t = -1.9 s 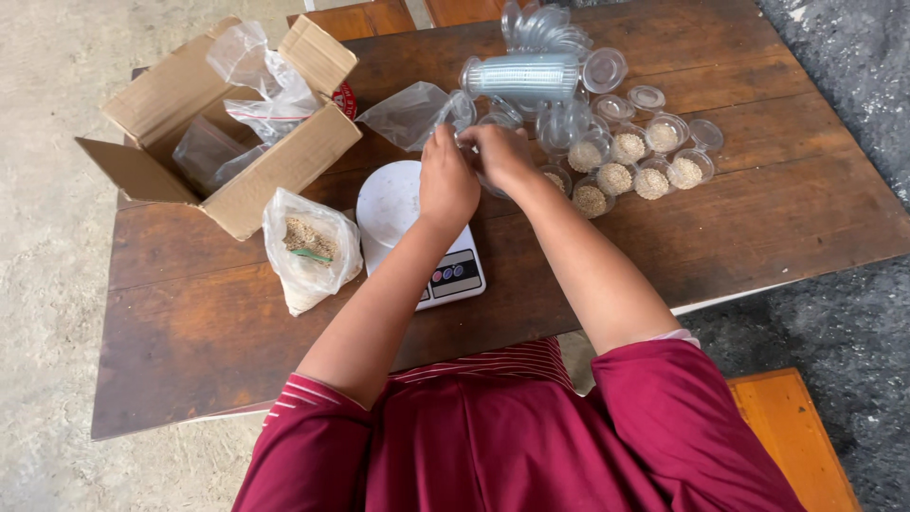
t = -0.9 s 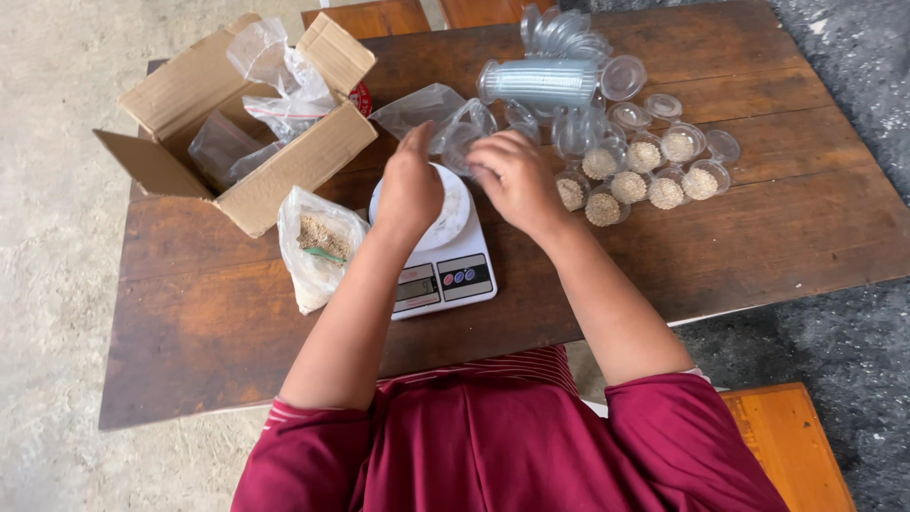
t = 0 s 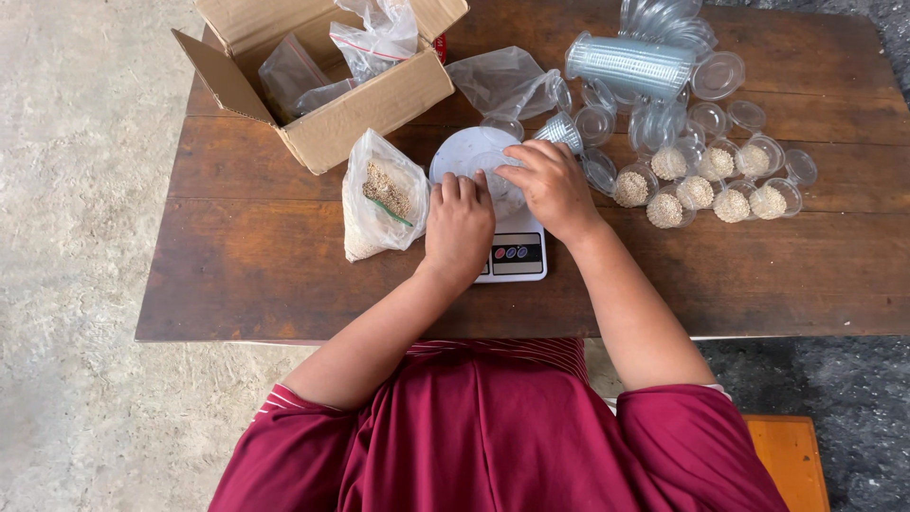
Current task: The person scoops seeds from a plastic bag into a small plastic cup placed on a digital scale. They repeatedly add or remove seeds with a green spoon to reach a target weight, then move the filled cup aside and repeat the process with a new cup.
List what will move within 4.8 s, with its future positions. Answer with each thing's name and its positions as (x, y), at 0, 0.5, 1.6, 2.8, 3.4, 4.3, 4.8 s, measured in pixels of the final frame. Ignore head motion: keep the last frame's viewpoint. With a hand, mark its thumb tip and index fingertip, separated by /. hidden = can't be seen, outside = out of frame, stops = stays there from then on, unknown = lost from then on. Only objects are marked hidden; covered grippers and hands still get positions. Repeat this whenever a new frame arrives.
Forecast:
green plastic spoon: (388, 210) (388, 210) (383, 195) (408, 185) (449, 160) (538, 160) (515, 169)
left hand: (474, 197)/(479, 175) (479, 195)/(487, 169) (353, 228)/(332, 155) (368, 228)/(340, 152) (394, 213)/(396, 187) (476, 201)/(487, 186) (470, 204)/(481, 186)
right hand: (512, 170)/(503, 174) (528, 168)/(500, 163) (409, 203)/(393, 194) (419, 178)/(411, 175) (477, 148)/(472, 145) (572, 153)/(565, 151) (532, 173)/(529, 167)

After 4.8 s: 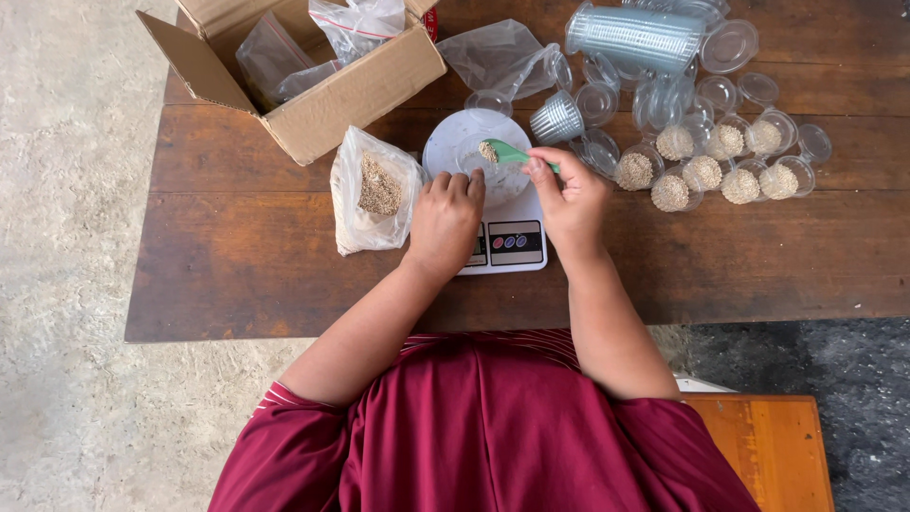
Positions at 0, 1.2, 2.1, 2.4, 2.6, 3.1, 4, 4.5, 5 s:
green plastic spoon: (512, 154) (406, 176) (399, 162) (410, 160) (405, 164) (405, 163) (480, 132) (515, 144) (508, 148)
left hand: (465, 192)/(477, 172) (468, 189)/(471, 192) (466, 191)/(469, 189) (467, 193)/(469, 191) (464, 189)/(467, 191) (462, 191)/(466, 189) (468, 189)/(476, 170) stops
right hand: (530, 158)/(527, 151) (431, 174)/(421, 166) (418, 146)/(413, 140) (430, 147)/(422, 143) (423, 153)/(416, 148) (427, 151)/(417, 146) (513, 121)/(507, 114) (536, 136)/(529, 136) (527, 140)/(521, 140)

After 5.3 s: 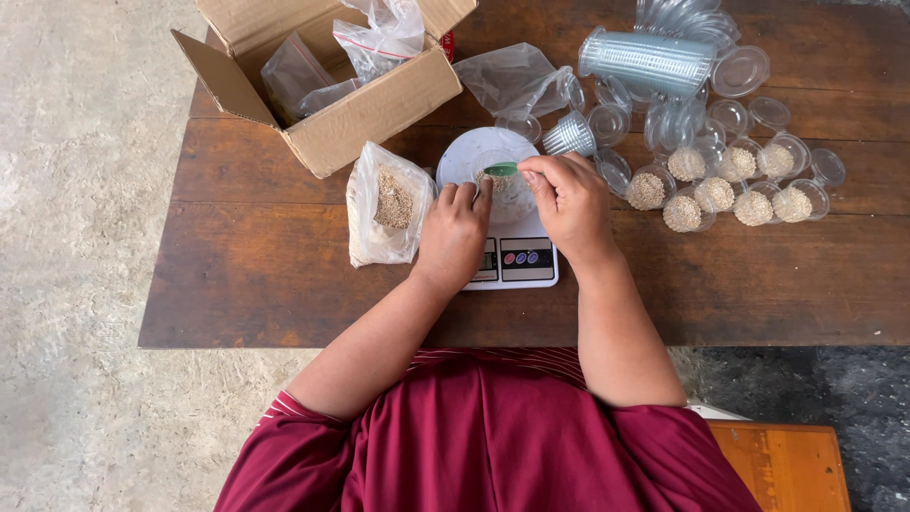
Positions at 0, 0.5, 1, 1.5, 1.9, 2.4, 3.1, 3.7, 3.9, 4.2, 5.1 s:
green plastic spoon: (508, 169) (515, 164) (522, 158) (517, 157) (455, 195) (394, 216) (422, 199) (502, 167) (526, 164) (517, 176) (476, 170)
left hand: (476, 206)/(487, 183) (477, 205)/(489, 180) (479, 210)/(494, 181) (377, 207)/(338, 178) (366, 209)/(348, 190) (366, 213)/(354, 187) (368, 214)/(351, 186) (371, 213)/(352, 187) (372, 212)/(352, 186) (372, 213)/(353, 188) (359, 216)/(339, 187)
right hand: (527, 167)/(519, 167) (538, 160)/(532, 159) (544, 155)/(537, 154) (544, 155)/(537, 151) (485, 191)/(470, 187) (402, 217)/(399, 208) (440, 196)/(431, 192) (535, 160)/(525, 156) (552, 158)/(544, 157) (538, 167)/(531, 168) (513, 163)/(504, 160)

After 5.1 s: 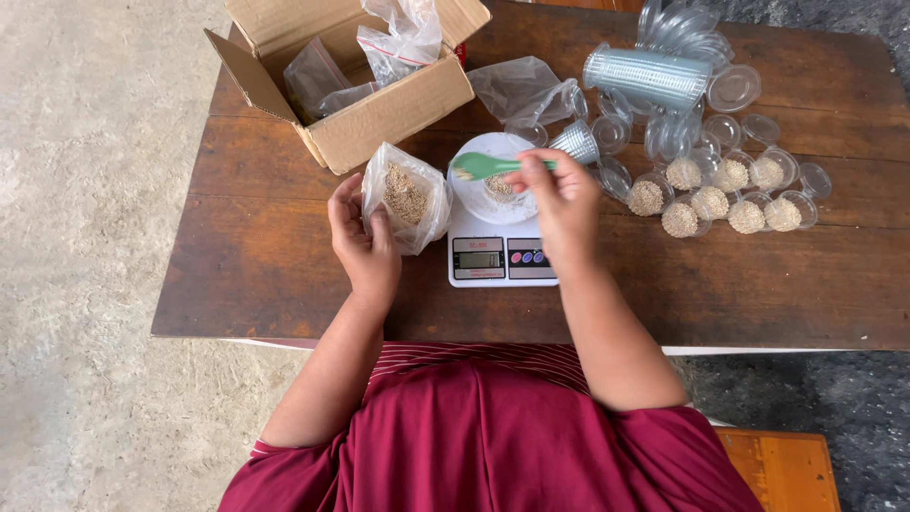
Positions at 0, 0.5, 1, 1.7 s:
green plastic spoon: (491, 166) (404, 198) (397, 197) (423, 190)
left hand: (375, 209)/(358, 180) (369, 205)/(339, 180) (360, 210)/(328, 188) (380, 208)/(338, 182)
right hand: (526, 160)/(517, 157) (415, 191)/(409, 190) (409, 191)/(406, 188) (439, 183)/(435, 181)

